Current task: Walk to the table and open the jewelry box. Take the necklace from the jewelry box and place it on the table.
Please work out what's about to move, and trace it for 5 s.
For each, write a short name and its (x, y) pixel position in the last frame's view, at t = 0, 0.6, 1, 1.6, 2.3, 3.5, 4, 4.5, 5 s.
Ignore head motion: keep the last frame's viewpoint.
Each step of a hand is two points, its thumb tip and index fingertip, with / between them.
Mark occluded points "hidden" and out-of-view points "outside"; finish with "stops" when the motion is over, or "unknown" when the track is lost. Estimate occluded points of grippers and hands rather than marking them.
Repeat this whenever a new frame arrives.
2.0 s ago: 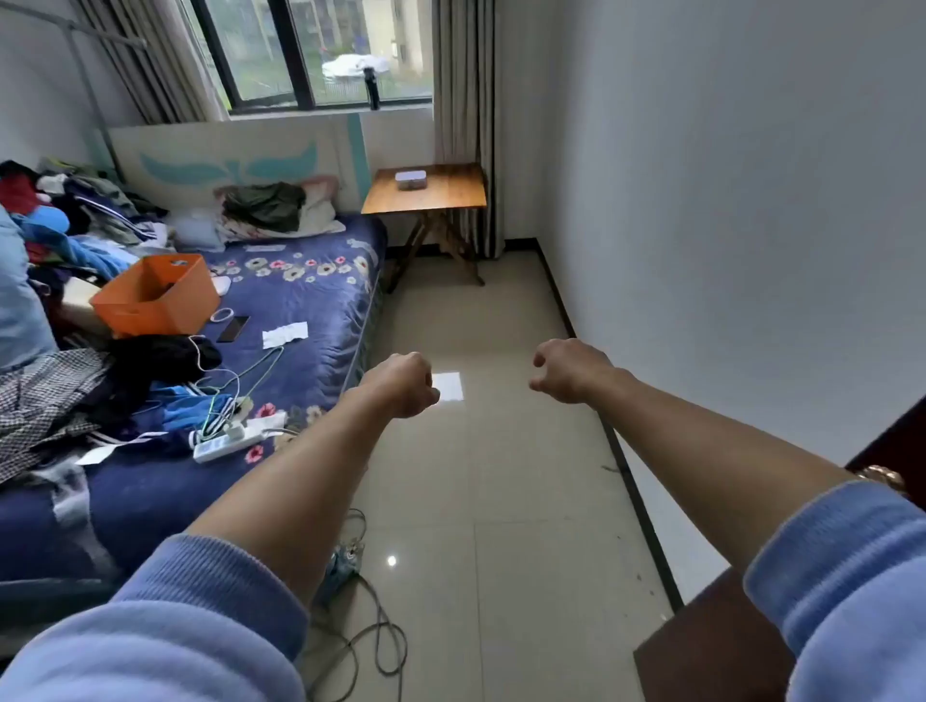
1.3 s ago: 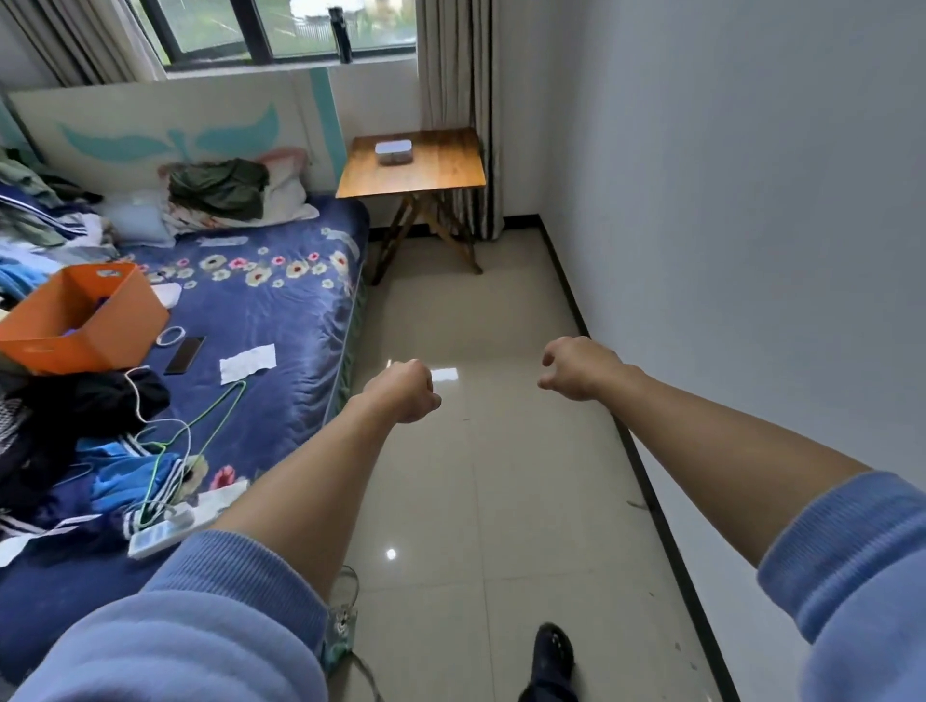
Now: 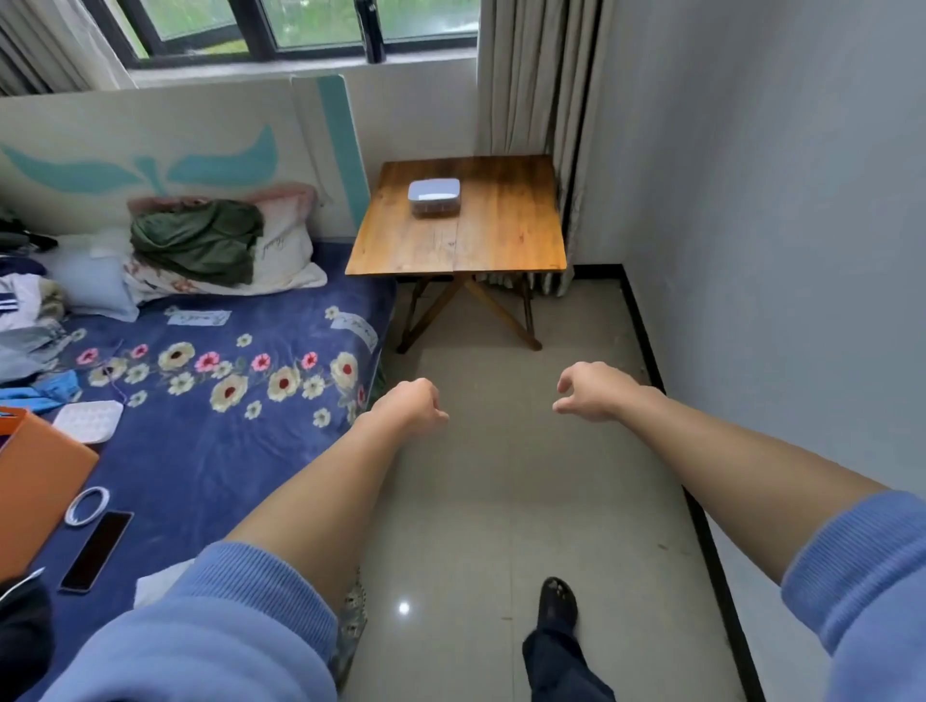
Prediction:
left hand: (444, 414)/(433, 416) (421, 291)/(416, 297) (407, 229)/(402, 236) (415, 193)/(410, 197) (402, 192)/(392, 196) (409, 197)/(410, 207) stops
right hand: (552, 406)/(558, 392) (495, 266)/(498, 265) (469, 216)/(478, 217) (463, 180)/(469, 182) (454, 191)/(467, 189) (455, 160)/(459, 163) (451, 165)/(452, 167) (444, 197)/(443, 203) (450, 190)/(454, 193)

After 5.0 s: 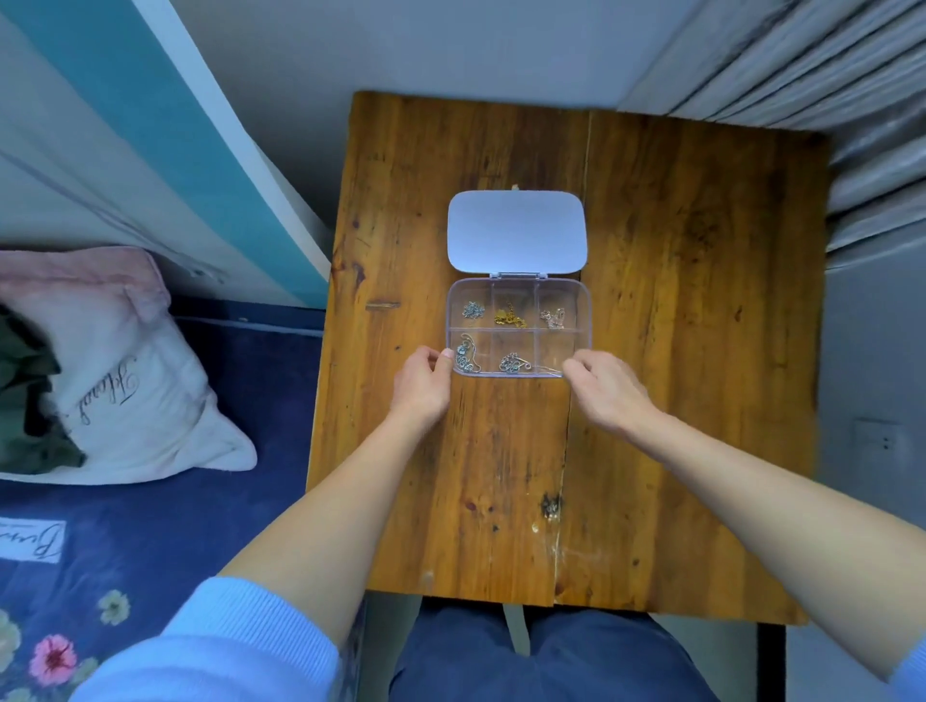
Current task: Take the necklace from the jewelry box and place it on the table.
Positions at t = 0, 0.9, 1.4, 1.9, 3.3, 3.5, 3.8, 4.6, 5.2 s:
thin silver necklace with white round pendant: (530, 366) (600, 398) (507, 411) (362, 456) (365, 433) stops
twisted silver necklace with gray round pendant: (466, 355) (466, 355) (466, 355) (466, 355) (466, 355) (457, 348) (466, 348) (518, 386) (526, 389)
left hand: (445, 348)/(443, 362) (570, 365)/(558, 372) (426, 336)/(420, 372) (338, 363)/(349, 363) (447, 291)/(413, 312) (449, 293)/(413, 312) (448, 292)/(414, 316) (496, 377)/(504, 357) (489, 345)/(484, 366)
right hand: (571, 365)/(584, 388) (638, 436)/(630, 444) (574, 456)/(567, 469) (385, 535)/(383, 540) (451, 335)/(466, 331) (454, 337)/(462, 334) (477, 342)/(471, 331) (527, 395)/(533, 397) (566, 413)/(558, 405)

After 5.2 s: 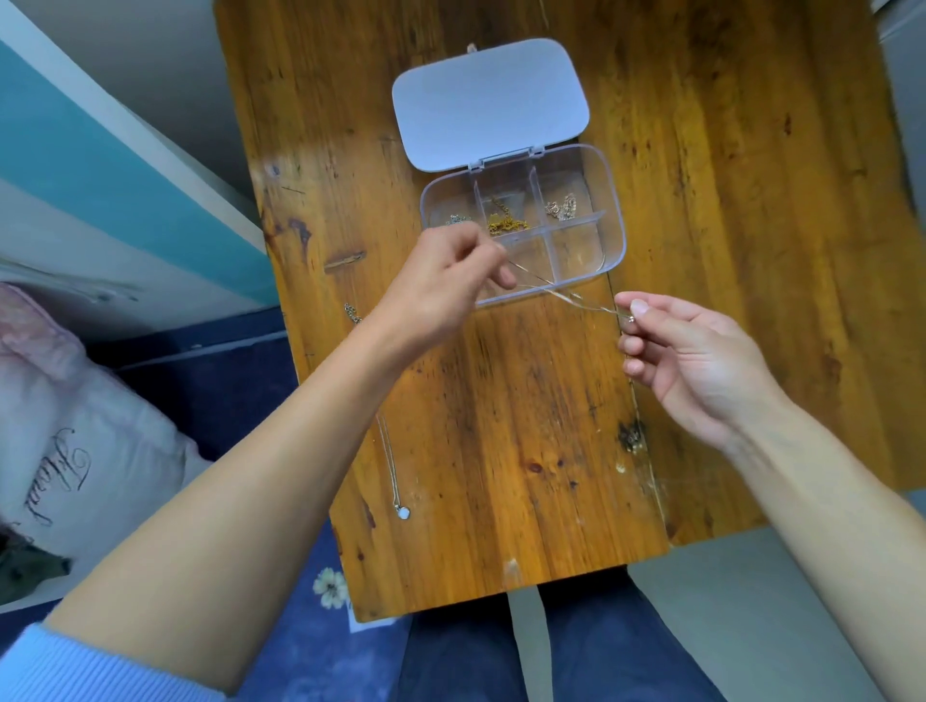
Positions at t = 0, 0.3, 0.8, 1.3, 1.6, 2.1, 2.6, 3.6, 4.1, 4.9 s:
twisted silver necklace with gray round pendant: (563, 294) (526, 329) (454, 389) (444, 419) stops
gold necklace with gold pendant: (505, 223) (505, 223) (505, 223) (505, 223) (505, 223) (504, 223) (503, 223) (596, 298) (570, 281) (434, 382)
left hand: (496, 250)/(499, 281) (431, 234)/(428, 260) (380, 294)/(390, 285) (411, 308)/(432, 308) (405, 271)/(409, 270) (438, 247)/(425, 266) (437, 248)/(426, 266) (556, 260)/(560, 263) (491, 181)/(486, 230) (421, 294)/(435, 288)
right hand: (625, 307)/(611, 300) (616, 334)/(604, 337) (515, 472)/(516, 477) (453, 508)/(468, 523) (475, 472)/(496, 485) (485, 215)/(487, 201) (507, 213)/(515, 210) (623, 318)/(617, 307) (643, 345)/(637, 333) (498, 456)/(506, 438)

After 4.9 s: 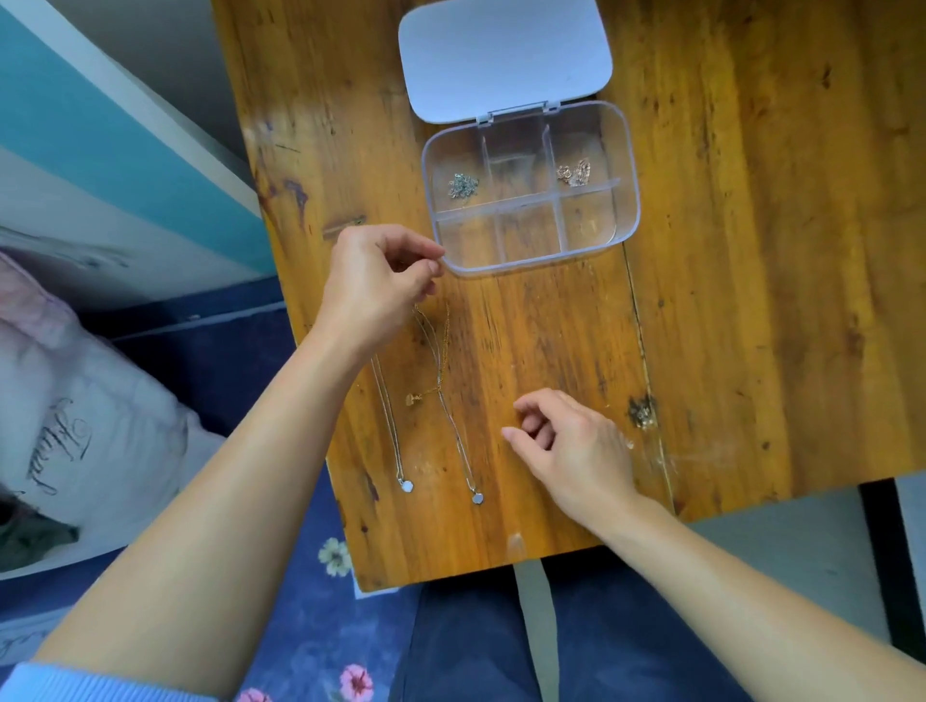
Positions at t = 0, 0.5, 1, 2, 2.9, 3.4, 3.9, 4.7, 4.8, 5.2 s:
gold necklace with gold pendant: (438, 355) (403, 322) (437, 369) (538, 449) stops
silver necklace with small sparkly pendant: (462, 185) (462, 185) (462, 185) (462, 185) (524, 216) (587, 267) (622, 303) (570, 300) (567, 302) (551, 310)
left hand: (426, 262)/(440, 254) (362, 247)/(372, 236) (398, 265)/(404, 258) (432, 216)/(423, 230) (420, 221)/(412, 221) (534, 279)/(540, 287) (609, 275)/(588, 292) (532, 297)/(531, 311) (528, 301)/(529, 313) (514, 310)/(516, 318)
right hand: (504, 431)/(512, 413) (404, 400)/(404, 386) (504, 438)/(510, 436) (502, 162)/(495, 149) (534, 182)/(532, 168) (619, 283)/(627, 275) (645, 317)/(654, 321) (596, 312)/(619, 316) (599, 312)/(619, 325) (590, 320)/(596, 324)

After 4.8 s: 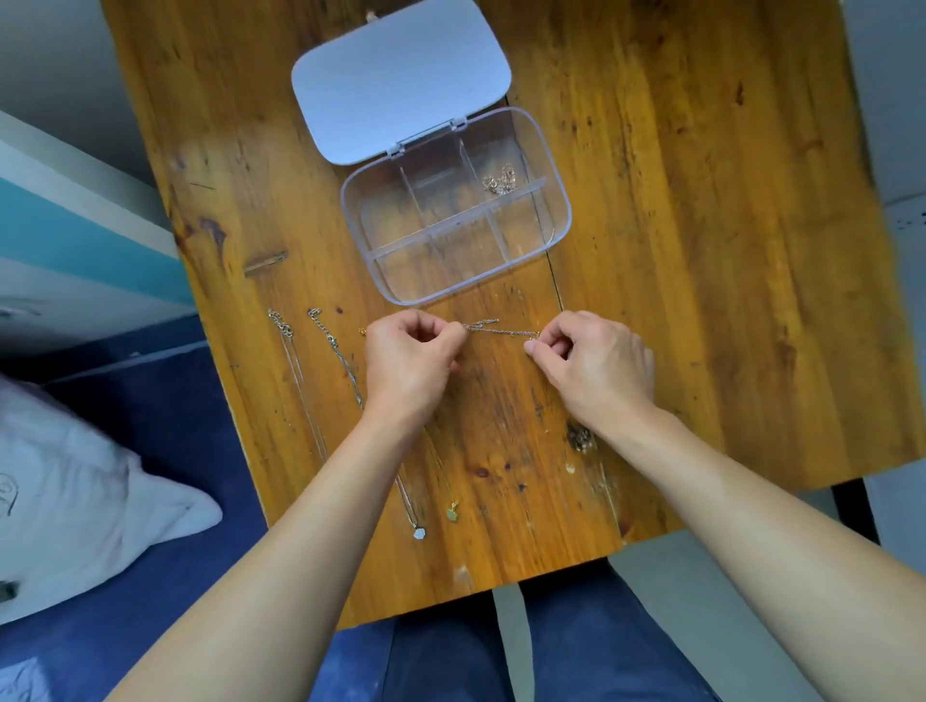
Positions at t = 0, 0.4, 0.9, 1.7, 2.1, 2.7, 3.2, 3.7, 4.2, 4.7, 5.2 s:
silver necklace with small sparkly pendant: (495, 330) (479, 339) (518, 342) (481, 415) (492, 434) (491, 437) (490, 421) stops
rose gold necklace with crystal pendant: (499, 182) (499, 182) (499, 182) (499, 182) (499, 182) (499, 182) (499, 182) (500, 202) (501, 222) (510, 219) (522, 215)
left hand: (455, 331)/(455, 344) (440, 341)/(439, 351) (441, 355)/(439, 353) (426, 319)/(426, 311) (423, 319)/(428, 315) (495, 370)/(464, 383) (456, 307)/(440, 321) (373, 277)/(395, 315) (372, 277)/(401, 318) (372, 279)/(409, 310) (373, 283)/(395, 316)
right hand: (529, 337)/(550, 350) (521, 346)/(528, 350) (589, 328)/(592, 323) (523, 502)/(524, 505) (514, 521)/(519, 514) (528, 489)/(551, 476) (508, 435)/(521, 436) (486, 170)/(488, 150) (505, 192)/(490, 204) (504, 220)/(501, 215) (535, 175)/(539, 174)

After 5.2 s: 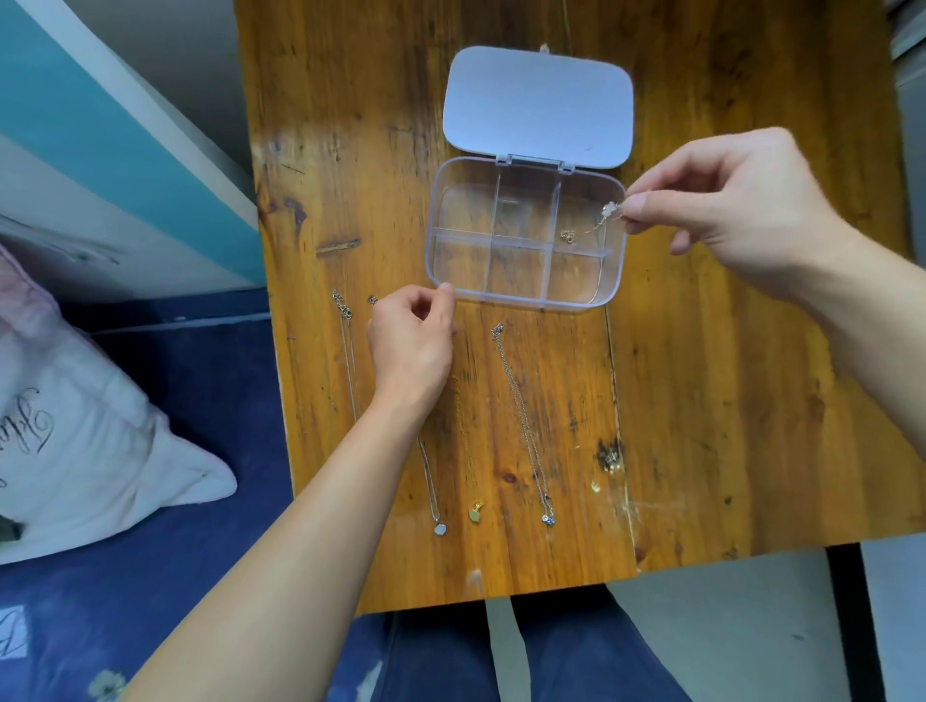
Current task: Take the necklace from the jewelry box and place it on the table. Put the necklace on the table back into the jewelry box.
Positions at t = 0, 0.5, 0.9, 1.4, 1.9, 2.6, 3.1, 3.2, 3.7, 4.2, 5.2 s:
silver necklace with small sparkly pendant: (525, 424) (525, 424) (525, 424) (525, 424) (525, 424) (525, 424) (525, 424) (525, 424) (514, 417) (536, 360) (587, 194)
rose gold necklace with crystal pendant: (599, 236) (605, 348) (606, 405) (624, 378) (681, 394) (650, 402) (572, 405) stops
left hand: (443, 280)/(457, 314) (493, 312)/(495, 331) (545, 316)/(543, 335) (620, 292)/(606, 331) (601, 310)/(605, 319) (588, 321)/(579, 312) (407, 358)/(405, 356) (409, 373)/(405, 372) (471, 394)/(449, 403) (467, 400)/(449, 401) (466, 401)/(450, 408)
right hand: (622, 201)/(626, 200) (627, 391)/(637, 382) (623, 427)/(631, 432) (622, 443)/(633, 444) (677, 465)/(683, 454) (594, 505)/(621, 506) (511, 430)/(529, 420) (499, 418)/(520, 411) (512, 418)/(525, 429) (566, 358)/(574, 378) (626, 120)/(613, 132)

